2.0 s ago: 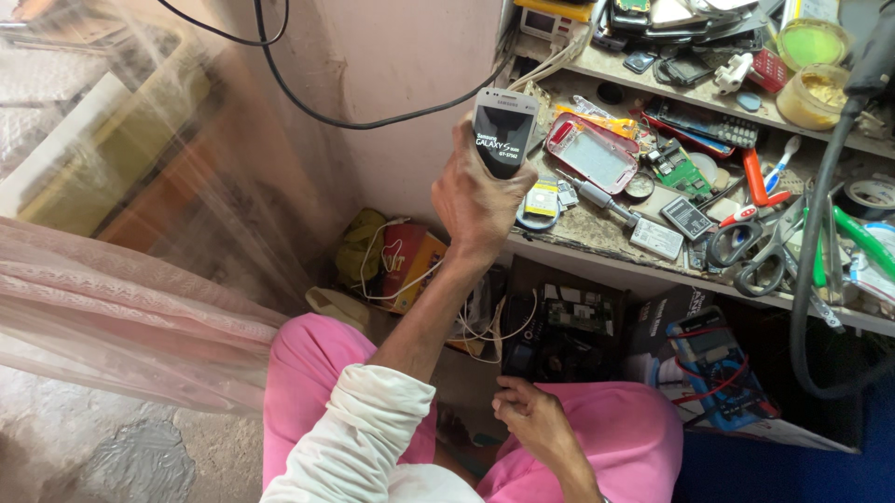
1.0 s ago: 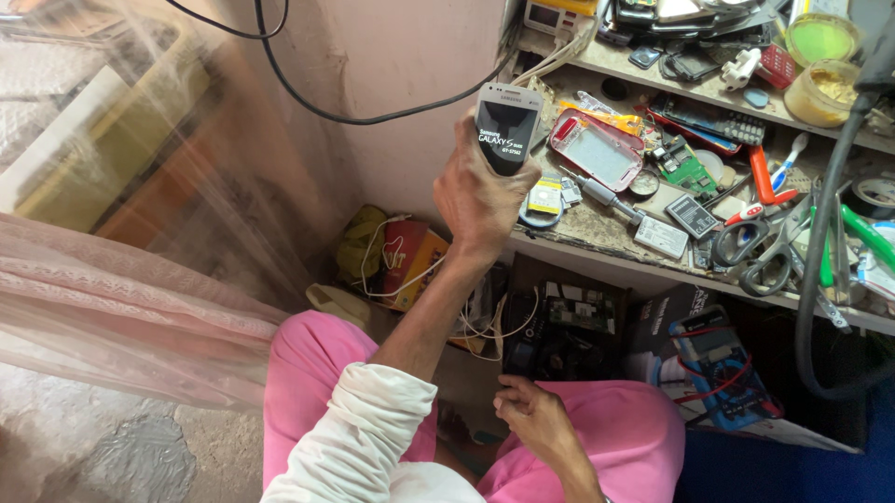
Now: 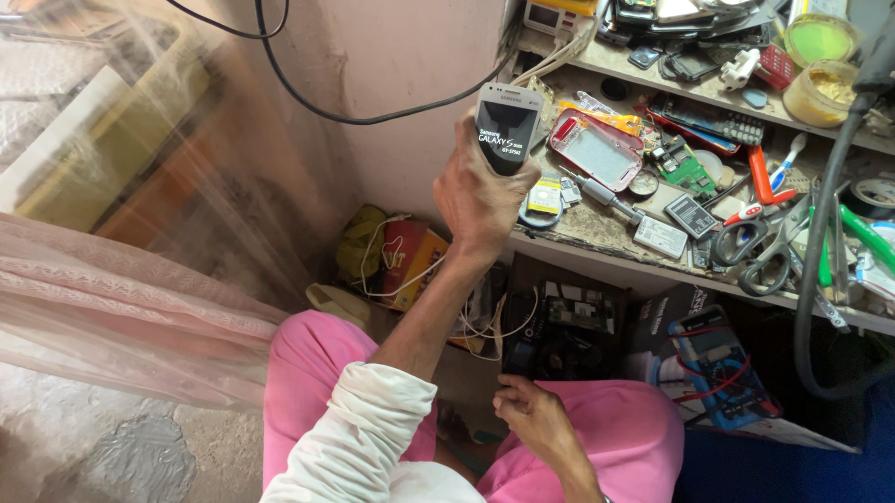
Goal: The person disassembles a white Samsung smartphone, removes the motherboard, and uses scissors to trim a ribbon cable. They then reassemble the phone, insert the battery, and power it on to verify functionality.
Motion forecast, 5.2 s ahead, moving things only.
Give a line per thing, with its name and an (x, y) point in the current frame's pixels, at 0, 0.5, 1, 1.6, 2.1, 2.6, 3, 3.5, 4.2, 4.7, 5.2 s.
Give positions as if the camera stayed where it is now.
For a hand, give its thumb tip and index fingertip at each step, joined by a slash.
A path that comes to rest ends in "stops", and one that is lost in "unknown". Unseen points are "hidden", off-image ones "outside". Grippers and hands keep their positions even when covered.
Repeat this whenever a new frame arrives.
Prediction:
white Samsung smartphone (screen and frame): (506, 129) (507, 129) (507, 128) (506, 128) (505, 128) (505, 127) (505, 128) (505, 128) (508, 129) (495, 121) (504, 356)
left hand: (532, 163)/(484, 112) (532, 163)/(484, 111) (532, 161)/(484, 110) (532, 161)/(482, 111) (530, 161)/(482, 111) (530, 161)/(482, 109) (532, 162)/(483, 113) (532, 163)/(483, 113) (534, 163)/(485, 111) (535, 151)/(479, 103) (513, 384)/(492, 319)
right hand: (500, 407)/(503, 378) (500, 404)/(503, 377) (501, 403)/(503, 376) (501, 406)/(503, 377) (501, 406)/(502, 377) (500, 406)/(502, 377) (501, 407)/(502, 378) (500, 406)/(503, 378) (500, 405)/(504, 376) (505, 397)/(507, 370) (575, 374)/(527, 342)

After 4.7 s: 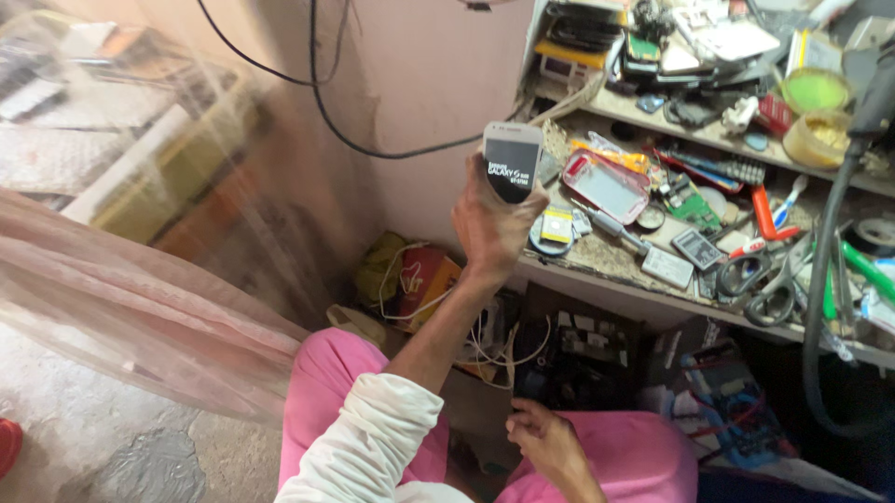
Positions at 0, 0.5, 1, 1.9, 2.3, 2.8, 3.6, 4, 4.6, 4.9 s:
white Samsung smartphone (screen and frame): (510, 163) (513, 380) (491, 379) (474, 395) (478, 393) (473, 402) (488, 407) (493, 414) (512, 422) (515, 417)
blue phone motherboard: hidden hidden hidden (476, 398) (480, 397) (473, 407) (485, 409) (487, 415) (489, 427) (488, 423)
left hand: (545, 191)/(496, 148) (521, 408)/(502, 344) (512, 409)/(482, 372) (466, 396)/(496, 369) (475, 397)/(492, 374) (485, 404)/(481, 386) (504, 417)/(496, 383) (497, 414)/(507, 394) (489, 413)/(524, 401) (486, 413)/(521, 401)
right hand: (512, 429)/(515, 403) (581, 401)/(535, 370) (529, 400)/(507, 379) (657, 249)/(668, 232) (520, 396)/(516, 380) (491, 433)/(495, 415) (490, 453)/(504, 419) (498, 451)/(504, 418) (507, 428)/(540, 403) (496, 425)/(508, 410)

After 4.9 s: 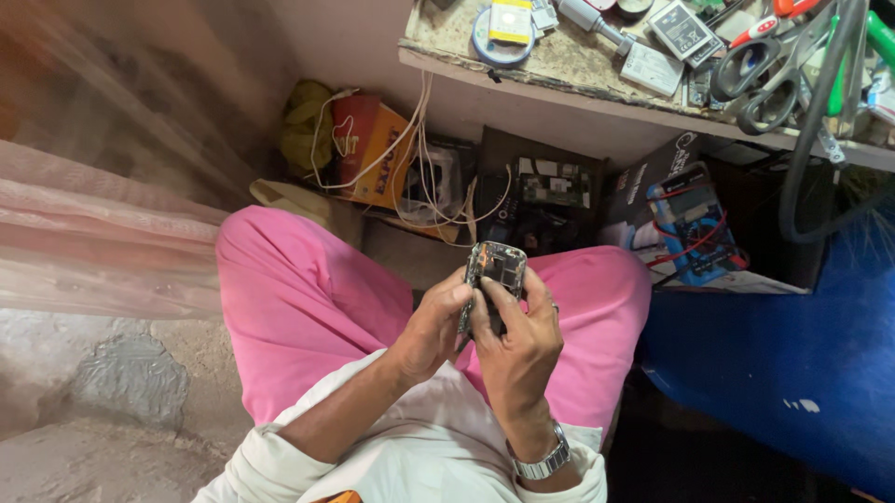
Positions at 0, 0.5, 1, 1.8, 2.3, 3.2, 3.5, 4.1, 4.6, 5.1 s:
white Samsung smartphone (screen and frame): (498, 286) (499, 285) (499, 285) (513, 289) (676, 131) (702, 20) stops
blue phone motherboard: (468, 296) (471, 295) (470, 295) (463, 295) (445, 290) (443, 282) (447, 284) (439, 279) (438, 284) (441, 295)
tiny dark phone component: hidden hidden hidden hidden hidden hidden hidden (477, 283) (473, 291) (472, 302)
left hand: (464, 286)/(503, 267) (471, 290)/(503, 267) (470, 293)/(504, 267) (462, 308)/(488, 273) (451, 302)/(467, 289) (442, 307)/(453, 283) (435, 302)/(446, 260) (432, 294)/(434, 233) (430, 300)/(433, 240) (429, 308)/(442, 243)
right hand: (477, 296)/(490, 278) (474, 301)/(485, 279) (471, 299)/(483, 279) (503, 308)/(506, 277) (675, 153)/(755, 102) (502, 279)/(495, 256) (501, 283)/(511, 264) (486, 309)/(485, 292) (474, 313)/(478, 301) (470, 324)/(475, 315)

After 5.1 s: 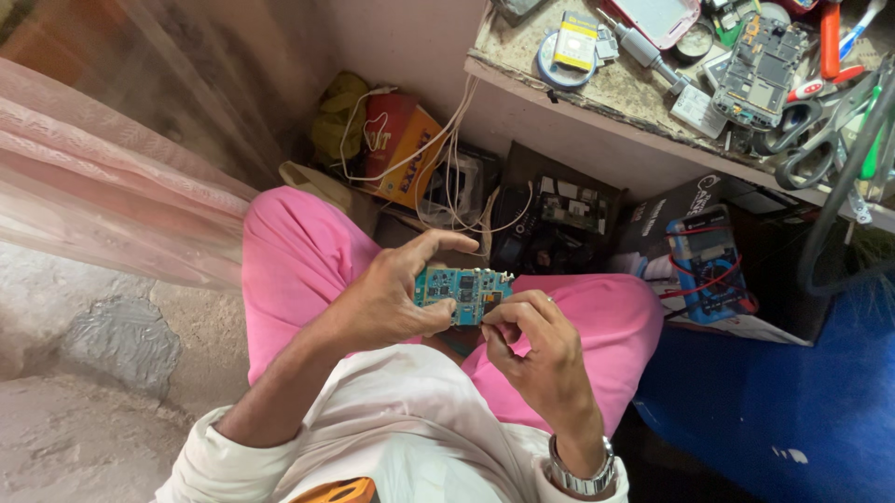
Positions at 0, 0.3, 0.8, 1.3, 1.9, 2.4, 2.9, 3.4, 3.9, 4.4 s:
blue phone motherboard: (461, 295) (462, 294) (464, 297) (466, 301) (466, 299) (467, 295) (469, 299) (465, 295) (451, 281) (437, 233)
tiny dark phone component: (491, 306) (493, 305) (494, 306) (493, 313) (498, 312) (500, 325) (498, 325) (501, 325) hidden hidden
left hand: (451, 306)/(471, 245) (450, 304)/(469, 245) (451, 308)/(469, 247) (452, 314)/(479, 250) (450, 313)/(474, 248) (454, 308)/(470, 241) (458, 313)/(473, 240) (456, 309)/(466, 240) (439, 300)/(445, 236) (429, 248)/(432, 202)
right hand: (484, 328)/(491, 319) (488, 326)/(497, 320) (491, 327)/(497, 316) (486, 334)/(494, 323) (487, 331)/(502, 330) (508, 328)/(515, 323) (500, 328)/(511, 325) (506, 332)/(517, 332) (633, 230)/(630, 243) (680, 132)/(688, 133)

